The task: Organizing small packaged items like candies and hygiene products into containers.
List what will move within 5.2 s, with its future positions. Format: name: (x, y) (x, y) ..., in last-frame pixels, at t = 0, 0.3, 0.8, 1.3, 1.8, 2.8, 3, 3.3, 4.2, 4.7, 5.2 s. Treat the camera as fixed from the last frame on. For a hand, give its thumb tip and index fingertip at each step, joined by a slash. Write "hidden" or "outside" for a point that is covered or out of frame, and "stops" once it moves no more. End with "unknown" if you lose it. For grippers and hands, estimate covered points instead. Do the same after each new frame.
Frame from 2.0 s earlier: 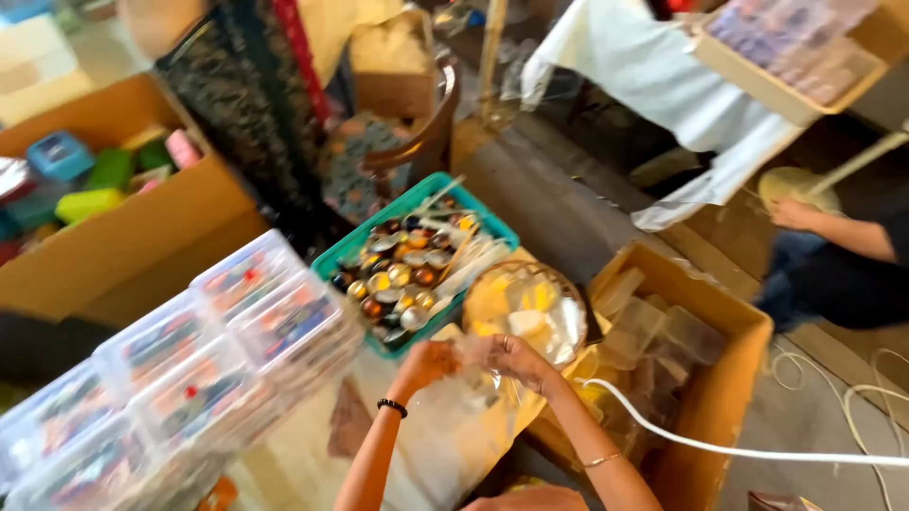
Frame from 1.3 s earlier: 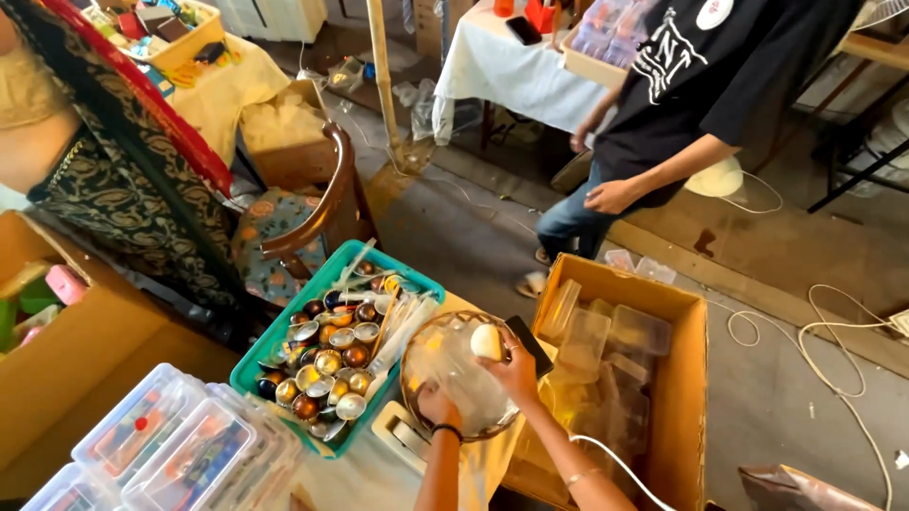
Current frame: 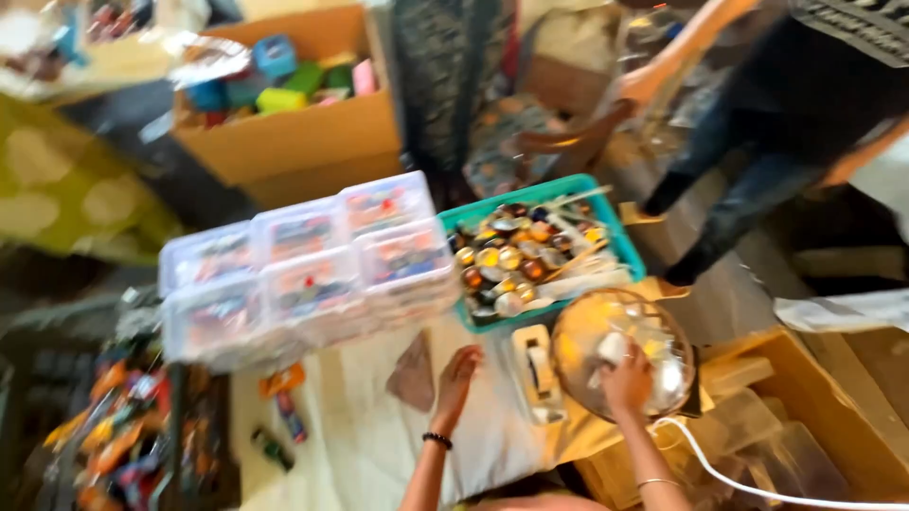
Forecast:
small cream-white lump: (614, 348) (588, 360) (561, 376) stops
brown cloth rag: (412, 375) (399, 378) (381, 380) (454, 402) (457, 403) (455, 404) (454, 403) (455, 401) (321, 408) (301, 432) (318, 448)
dark green sachet: (273, 449) (273, 449) (273, 449) (278, 414) (286, 402) stops
blue and red toothpaste box: (291, 417) (291, 417) (291, 417) (281, 401) (303, 403) stops
red toothpaste box: hidden hidden hidden hidden hidden (13, 405) (117, 423) (269, 375) (344, 416) (339, 413) (349, 426)
light blue toothpaste box: hidden hidden hidden hidden hidden (40, 459) (102, 485) (258, 421) (276, 440) (288, 451) (288, 451)
blue and red toothpaste box: hidden hidden hidden hidden hidden (24, 459) (87, 470) (213, 441) (228, 471) stops
left hand: (477, 360)/(476, 348) (426, 430)/(419, 394) (325, 489)/(323, 455) (314, 406)/(281, 402) (147, 506)/(105, 474) (61, 409)/(44, 396) (161, 429)/(157, 401) (282, 396)/(282, 366) (336, 415)/(355, 397) (334, 400)/(339, 397) (346, 407)/(352, 404)
right hand: (603, 364)/(629, 335) (585, 358)/(603, 341) (388, 383)/(403, 384) (472, 406)/(479, 415) (472, 408)/(478, 414) (469, 410)/(475, 412) (468, 408)/(475, 411) (469, 406)/(474, 402) (331, 419)/(338, 397) (323, 432)/(325, 407) (332, 447)/(341, 428)

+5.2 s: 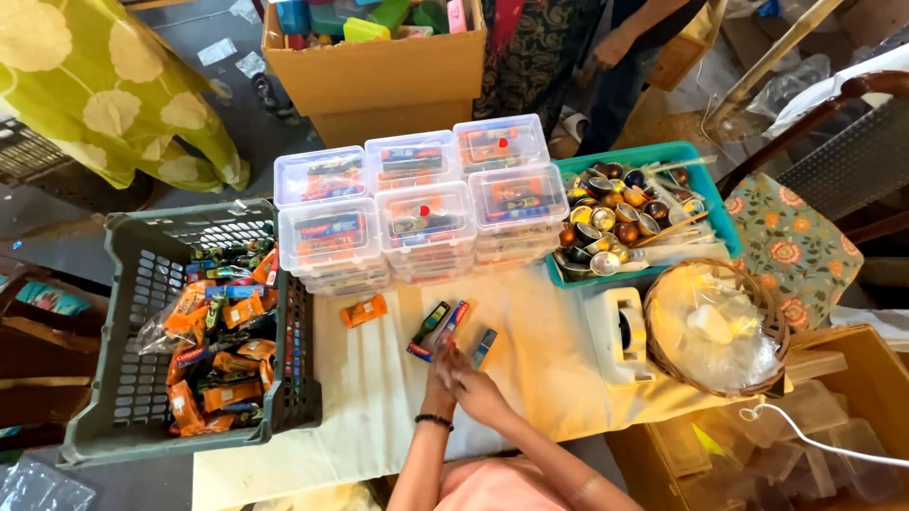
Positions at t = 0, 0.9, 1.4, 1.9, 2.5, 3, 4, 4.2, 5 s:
brown cloth rag: (452, 365) (541, 370) (581, 397) (697, 473) (532, 391) (497, 374) (566, 377) (543, 382) (435, 348)
orange snack packet: (364, 311) (364, 311) (364, 311) (364, 311) (364, 311) (364, 311) (376, 314) (401, 327) (435, 363)
red toothpaste box: (446, 358) (533, 334) hidden hidden (480, 357) (495, 380) (531, 337) stops
left hand: (445, 339)/(451, 337) (440, 333)/(425, 307) unknown
right hand: (449, 370)/(451, 355) (529, 352)/(528, 312) unknown

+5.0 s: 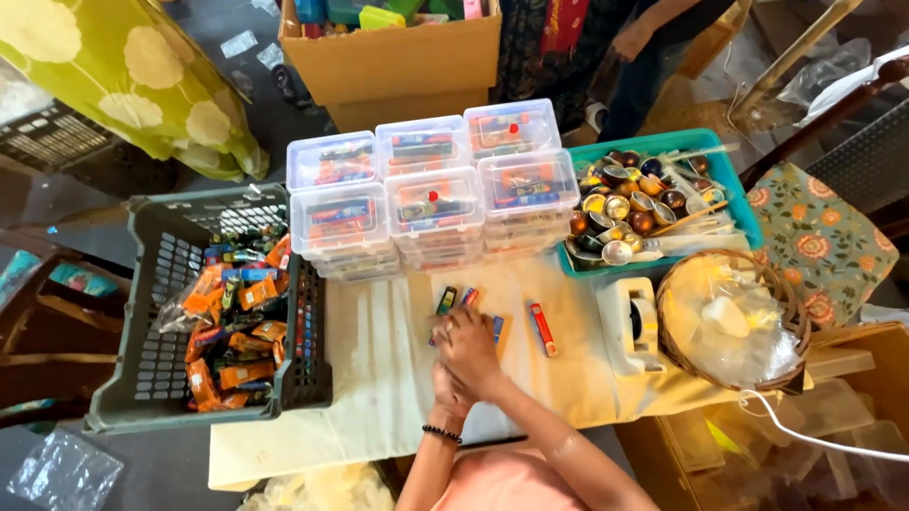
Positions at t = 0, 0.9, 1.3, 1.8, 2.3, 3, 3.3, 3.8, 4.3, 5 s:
brown cloth rag: (452, 332) (543, 349) (524, 388) (547, 399) (550, 396) (557, 400) (560, 401) (569, 411) (564, 411) (551, 368)
orange snack packet: (452, 348) (524, 335) (536, 340) (536, 340) (536, 340) (536, 340) (536, 340) (457, 343) (390, 358) (390, 358)
dark green sachet: (446, 301) (446, 301) (452, 300) (523, 348) (499, 329) (382, 339) (376, 333) stops
blue and red toothpaste box: (469, 299) (469, 299) (469, 299) (469, 299) (471, 307) (342, 337) (348, 342) stops
light blue toothpaste box: (497, 331) (497, 331) (497, 331) (497, 331) (486, 287) (343, 315) stops
blue and red toothpaste box: (455, 342) (455, 342) (455, 342) (455, 342) (461, 354) (360, 376) stops
left hand: (445, 341)/(465, 323) (465, 341)/(457, 323) (451, 324)/(445, 316) (516, 361)/(518, 352) (484, 342)/(495, 323) (373, 349)/(368, 323) (499, 349)/(508, 323) (443, 357)/(434, 335) (524, 339)/(544, 318) (505, 345)/(496, 330)
right hand: (440, 329)/(440, 321) (574, 332)/(569, 328) (565, 358)/(557, 350) (529, 359)/(529, 358) (531, 367)/(529, 370) (536, 370)/(532, 372) (539, 371)/(536, 371) (556, 378)/(550, 376) (554, 374)/(547, 373) (544, 344)/(540, 335)

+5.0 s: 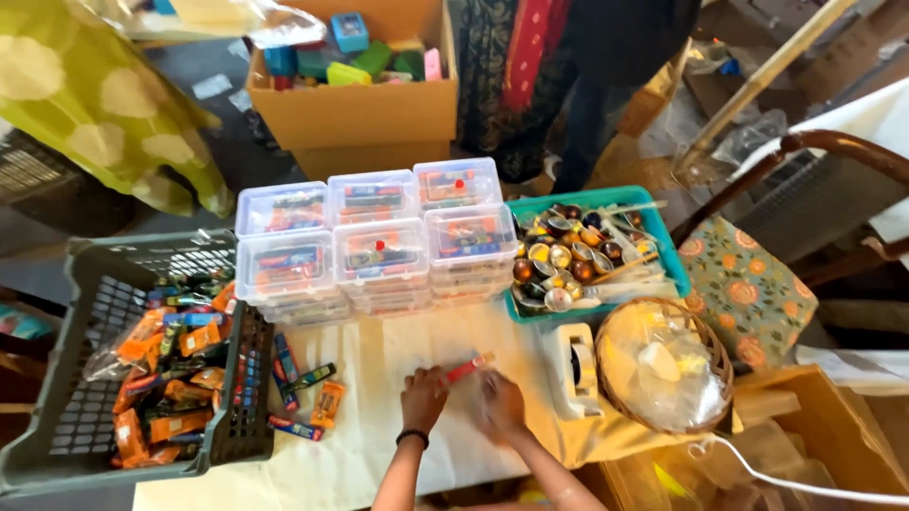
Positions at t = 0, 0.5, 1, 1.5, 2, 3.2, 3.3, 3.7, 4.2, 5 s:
brown cloth rag: (490, 407) (461, 371) (458, 373) (459, 371) (440, 380) (455, 363) (457, 362) (440, 362) (463, 337) (435, 369)
red toothpaste box: (466, 369) (442, 376) (438, 377) (440, 376) (448, 370) (437, 371) (438, 371) (429, 380) (440, 365) (444, 354)
left hand: (446, 385)/(437, 369) (435, 382)/(433, 379) (424, 380)/(425, 376) (417, 384)/(422, 383) (431, 384)/(426, 385) (434, 381)/(429, 373) (435, 380)/(430, 369) (430, 384)/(425, 371) stops
right hand: (484, 382)/(481, 374) (453, 377)/(450, 362) (445, 382)/(446, 370) (444, 382)/(446, 379) (434, 387)/(430, 378) (458, 358)/(445, 348) (458, 356)/(446, 347) (435, 378)/(427, 364) (464, 349)/(452, 339) (435, 376)/(432, 373)

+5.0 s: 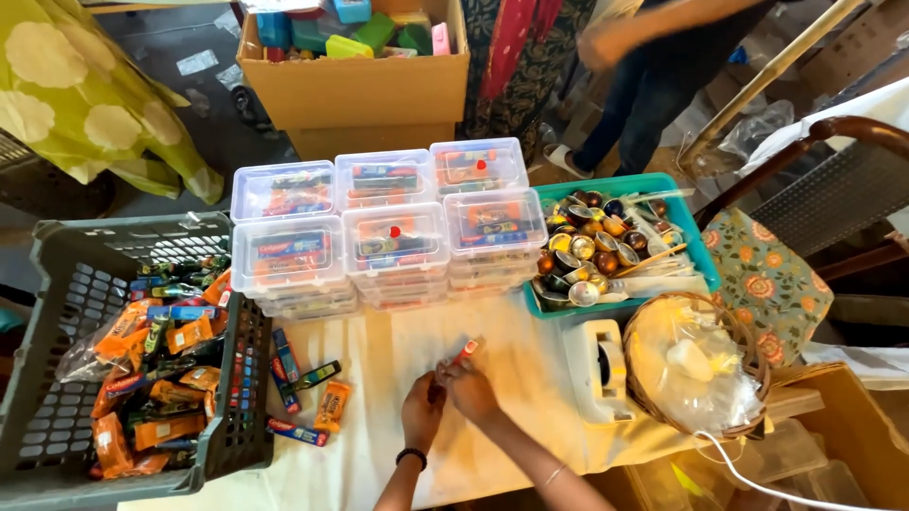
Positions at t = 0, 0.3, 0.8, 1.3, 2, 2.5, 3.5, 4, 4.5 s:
brown cloth rag: (452, 375) (466, 366) (450, 382) (456, 368) (447, 366) (443, 370) (447, 375) (456, 370) (482, 363)
right hand: (452, 382)/(448, 378) (462, 371)/(461, 368) (449, 383)/(446, 377) (456, 370)/(455, 368) (448, 360)/(445, 354) (453, 363)/(446, 354) (452, 374)/(443, 362) (460, 384)/(446, 367) (468, 380)/(461, 364)

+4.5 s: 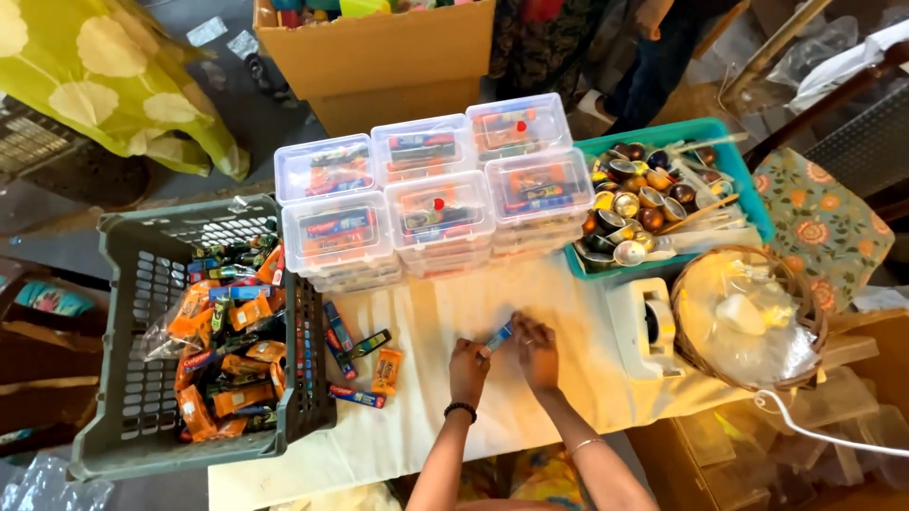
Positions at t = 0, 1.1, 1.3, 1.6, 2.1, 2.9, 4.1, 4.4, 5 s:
brown cloth rag: (524, 329) (506, 329) (511, 340) (505, 345) (506, 341) (548, 315) (479, 362) (503, 333) (483, 345)
orange snack packet: (386, 370) (386, 370) (386, 370) (386, 370) (386, 370) (386, 370) (484, 347) (480, 351) (474, 361)
red toothpaste box: (497, 339) (513, 318) (513, 323) (516, 327) (518, 325) (562, 309) (581, 305) stops
left hand: (486, 356)/(485, 349) (495, 345)/(489, 329) (494, 347)/(488, 334) (496, 353)/(491, 341) (495, 354)/(491, 345) (441, 368)/(444, 342) (479, 398)/(470, 371) stops
right hand: (511, 346)/(504, 332) (505, 342)/(495, 325) (513, 342)/(504, 327) (510, 349)/(504, 335) (510, 347)/(504, 331) (555, 322)/(544, 310) (481, 370)/(472, 358) (498, 338)/(490, 329) (475, 349)/(471, 342)

